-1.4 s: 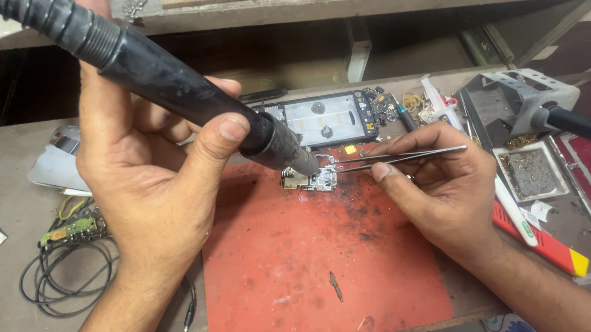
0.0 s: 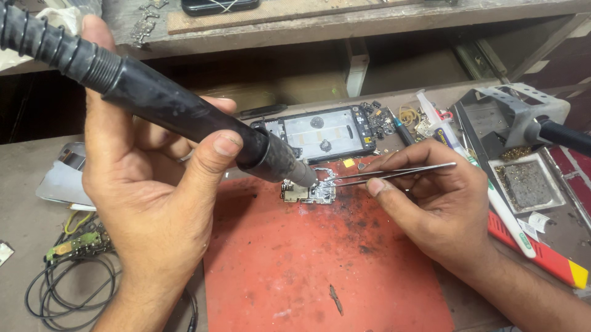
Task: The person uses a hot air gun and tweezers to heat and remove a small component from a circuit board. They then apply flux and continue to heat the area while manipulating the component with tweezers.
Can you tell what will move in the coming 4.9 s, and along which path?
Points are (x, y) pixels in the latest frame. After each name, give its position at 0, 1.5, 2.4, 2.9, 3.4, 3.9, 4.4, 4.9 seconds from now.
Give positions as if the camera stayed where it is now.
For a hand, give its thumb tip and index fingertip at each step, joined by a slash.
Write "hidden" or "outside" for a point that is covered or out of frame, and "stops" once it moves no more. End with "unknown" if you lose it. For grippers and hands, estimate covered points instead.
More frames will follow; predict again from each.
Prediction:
black hot air gun: (175, 108) (163, 105) (169, 108) (178, 110) (173, 110) (184, 112) stops
left hand: (237, 133)/(98, 40) (229, 129)/(90, 44) (236, 133)/(93, 47) (243, 136)/(104, 42) (241, 135)/(99, 45) (245, 138)/(112, 47) (245, 136)/(104, 40) (247, 138)/(110, 39)

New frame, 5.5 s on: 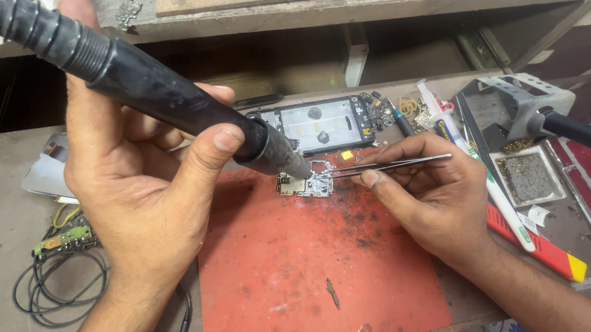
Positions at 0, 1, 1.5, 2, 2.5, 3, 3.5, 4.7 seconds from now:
black hot air gun: (166, 94) (153, 91) (152, 91) (149, 92) (151, 90) (155, 93) (148, 90) (146, 88)
metal tweezers: (383, 165) (419, 152) (405, 156) (412, 155) (388, 162) (380, 168) (376, 168) (375, 169)
left hand: (242, 126)/(86, 19) (228, 121)/(75, 22) (229, 120)/(69, 18) (226, 121)/(71, 21) (223, 117)/(72, 14) (223, 120)/(76, 20) (216, 118)/(69, 21) (218, 115)/(71, 18)
right hand: (375, 175)/(377, 159) (402, 158)/(410, 145) (393, 162)/(397, 146) (396, 162)/(404, 146) (379, 171)/(383, 153) (372, 178)/(374, 159) (371, 181)/(371, 161) (369, 182)/(369, 164)

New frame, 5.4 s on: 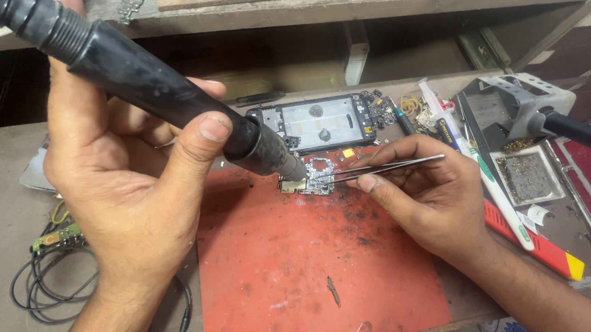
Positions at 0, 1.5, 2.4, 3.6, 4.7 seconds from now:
black hot air gun: (152, 87) (157, 86) (165, 92) stops
left hand: (221, 115)/(74, 12) (230, 119)/(82, 11) (238, 121)/(89, 12) (239, 124)/(93, 15) (237, 120)/(91, 10)

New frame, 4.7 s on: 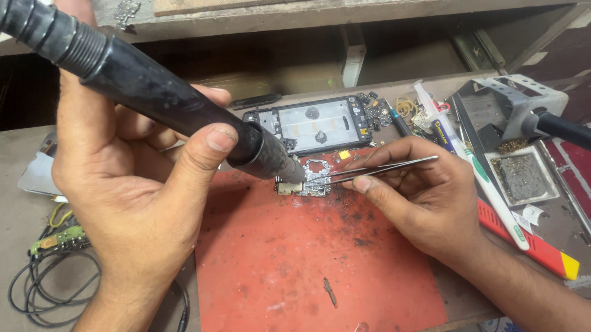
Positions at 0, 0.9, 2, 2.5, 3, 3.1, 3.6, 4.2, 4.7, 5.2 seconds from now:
metal tweezers: (371, 170) (372, 170) (375, 167) (428, 141) (420, 147) (418, 147) (417, 148) (395, 154) (392, 156) (392, 165)
left hand: (234, 123)/(87, 15) (233, 125)/(87, 12) (224, 119)/(77, 12) (222, 119)/(76, 14) (222, 117)/(81, 15) (223, 118)/(84, 17) (224, 119)/(83, 21) (232, 120)/(77, 18) (231, 121)/(77, 23) (244, 130)/(96, 19)
right hand: (367, 182)/(366, 162) (366, 183)/(367, 164) (369, 179)/(370, 161) (414, 149)/(420, 134) (405, 152)/(410, 137) (403, 154)/(409, 139) (402, 157)/(408, 142) (389, 167)/(396, 143) (382, 169)/(391, 148) (381, 177)/(389, 159)

